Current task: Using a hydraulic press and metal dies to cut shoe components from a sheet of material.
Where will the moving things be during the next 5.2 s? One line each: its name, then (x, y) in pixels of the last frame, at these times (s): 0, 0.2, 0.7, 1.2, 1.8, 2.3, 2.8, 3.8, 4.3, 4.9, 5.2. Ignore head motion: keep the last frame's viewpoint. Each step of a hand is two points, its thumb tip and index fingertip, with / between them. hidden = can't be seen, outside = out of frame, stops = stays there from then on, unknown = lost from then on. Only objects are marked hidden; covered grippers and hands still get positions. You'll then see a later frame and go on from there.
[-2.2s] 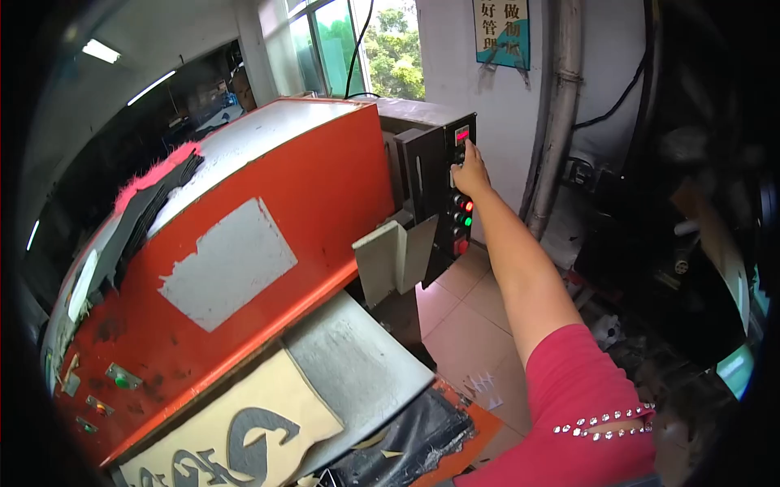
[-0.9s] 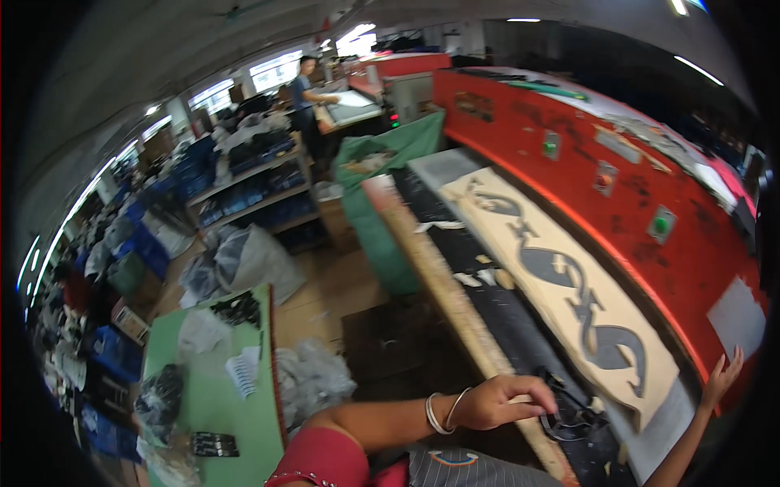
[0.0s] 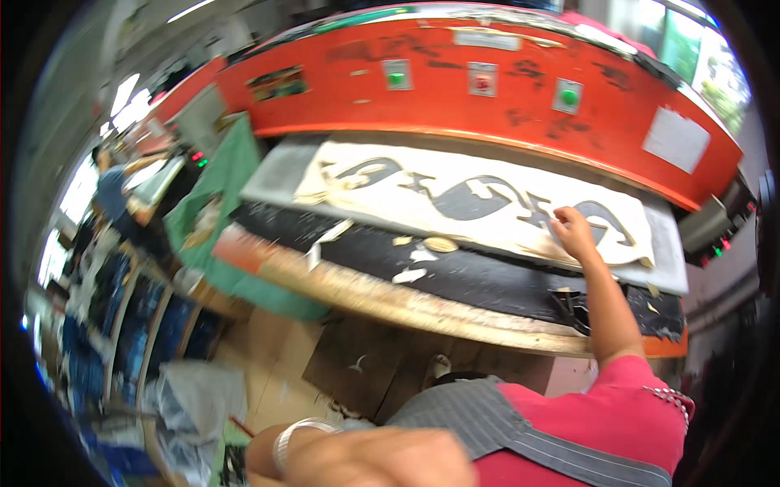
cream layered material sheet: (473, 201) (473, 201) (472, 213) (468, 213) (483, 217) (464, 226) (450, 218) (471, 215) (488, 199) (457, 217) (448, 206)
curved metal cutting die: (573, 309) (573, 309) (573, 309) (573, 309) (573, 309) (573, 309) (573, 309) (573, 309) (573, 309) (593, 313) (595, 315)
left hand: outside (261, 446)/(288, 461) (308, 175)/(306, 176) (334, 143)/(327, 158) (340, 153)/(333, 156) (318, 175)/(312, 178) (330, 195)/(326, 187) (439, 233)/(432, 214) (448, 180)/(437, 175) (385, 278)/(387, 259) (314, 191)/(311, 192)
right hand: (552, 223)/(556, 214) (541, 210)/(548, 208) (494, 194)/(515, 205) (465, 174)/(473, 188) (466, 176)/(467, 196) (454, 207)/(465, 221) (554, 280)/(565, 280) (483, 231)/(491, 230) (466, 214)/(478, 210) (582, 342)/(599, 319) (590, 342)/(607, 323)

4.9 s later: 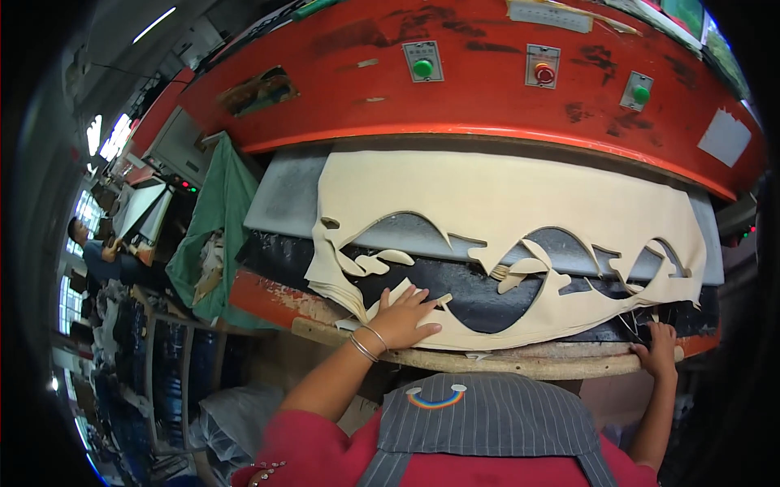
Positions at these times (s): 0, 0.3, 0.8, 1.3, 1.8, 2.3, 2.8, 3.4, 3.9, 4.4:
cream layered material sheet: (506, 237) (499, 232) (456, 225) (442, 224) stops
curved metal cutting die: (646, 323) (648, 326) (524, 242) (357, 192) (363, 196) (367, 195) (395, 195) (375, 192) (374, 197) (375, 206)
left hand: (436, 323)/(431, 296) (329, 227)/(325, 227) (331, 206)/(327, 214) (328, 224)/(319, 215) (326, 195)/(321, 177) (330, 195)/(323, 169) (337, 214)/(326, 208) (336, 195)/(333, 179) (333, 199)/(333, 183) (326, 202)/(324, 188)
right hand: (634, 350)/(649, 326) (643, 351)/(658, 330) (537, 307)/(560, 266) (345, 219)/(358, 201) (401, 220)/(419, 183) (408, 218)/(429, 185) (423, 221)/(439, 189) (411, 217)/(434, 187) (400, 220)/(422, 191) (424, 218)/(448, 182)

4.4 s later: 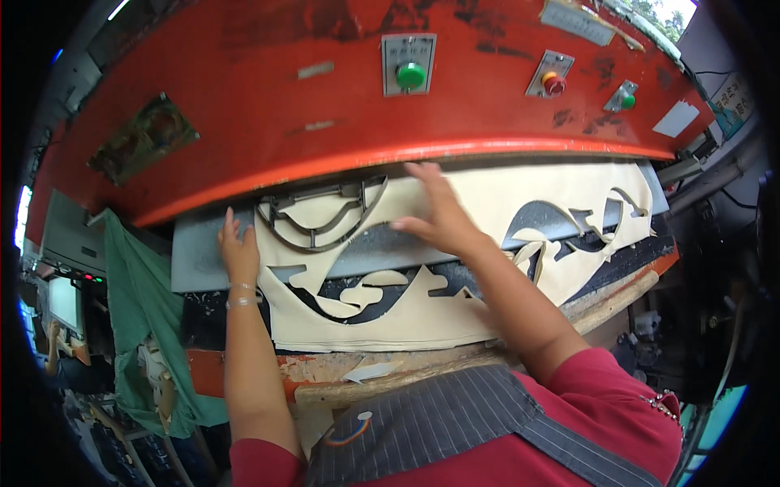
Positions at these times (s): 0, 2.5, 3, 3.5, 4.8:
curved metal cutting die: (319, 213) (319, 213) (329, 240) (343, 277) (453, 332)
left hand: (253, 226)/(242, 207) (360, 263)/(339, 250) (344, 323)/(320, 313) (331, 301)/(348, 280) (322, 378)/(361, 375)

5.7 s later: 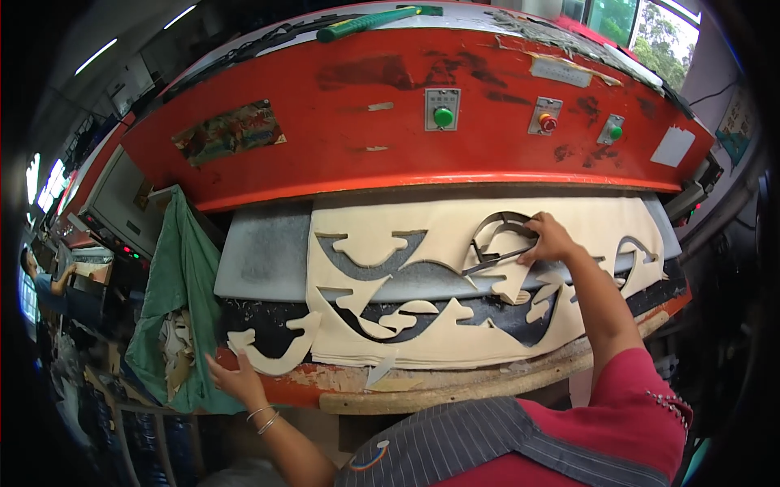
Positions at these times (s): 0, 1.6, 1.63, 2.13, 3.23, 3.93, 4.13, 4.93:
curved metal cutting die: (502, 241) (413, 236) (414, 237) (413, 234) hidden hidden hidden (396, 334)
left hand: (237, 352)/(210, 348) (350, 261)/(348, 258) (350, 262)/(347, 260) (347, 260)/(344, 257) (439, 281)/(435, 267) (462, 377)/(454, 378) (458, 378)/(450, 379) (344, 335)/(342, 319)
right hand: (519, 264)/(522, 224) (472, 258)/(478, 238) (472, 259)/(478, 238) (467, 254)/(472, 234) (665, 248)/(671, 221) (527, 369)/(532, 341) (487, 385)/(482, 367) (439, 355)/(418, 308)

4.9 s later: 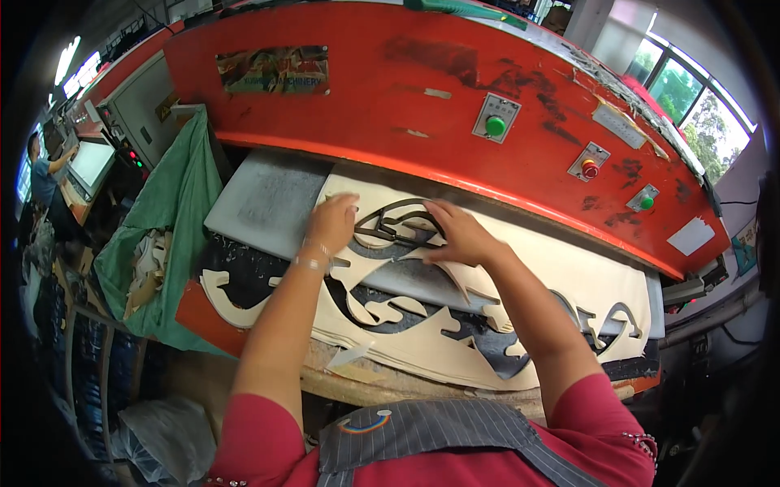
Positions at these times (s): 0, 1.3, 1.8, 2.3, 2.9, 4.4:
curved metal cutting die: (400, 228) (466, 368) (429, 397) (412, 370) (558, 382) (520, 360)
cream U-shaped cut piece stack: hidden hidden hidden hidden (298, 365) (247, 299)
left hand: (355, 213)/(359, 203) (463, 421)/(471, 359) (420, 422)/(428, 392) (393, 380)/(419, 363) (217, 334)/(236, 337) (384, 328)/(390, 325)
right hand: (431, 261)/(427, 208) (471, 380)/(492, 346) (421, 412)/(442, 369) (417, 397)/(440, 342) (563, 381)/(552, 360) (534, 359)/(517, 344)

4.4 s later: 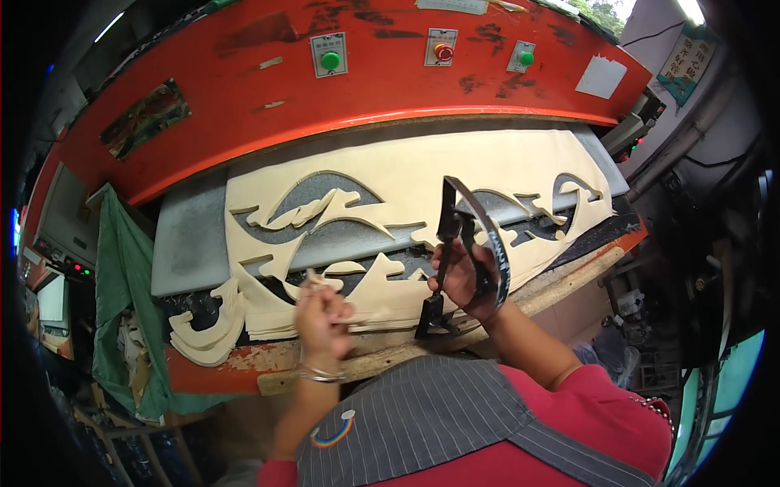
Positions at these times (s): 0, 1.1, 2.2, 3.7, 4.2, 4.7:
curved metal cutting die: (463, 256) (415, 188) (417, 193) hidden hidden (452, 284)
left hand: (318, 290)/(322, 285) (392, 231)/(386, 219) (392, 231)/(387, 224) (460, 309)/(449, 304) (477, 351)/(464, 352) (373, 290)/(370, 270)
right hand: (477, 248)/(450, 242) (451, 206)/(455, 162) (458, 209)/(470, 181) (516, 313)/(503, 283) (536, 341)/(524, 318) (458, 322)/(434, 263)

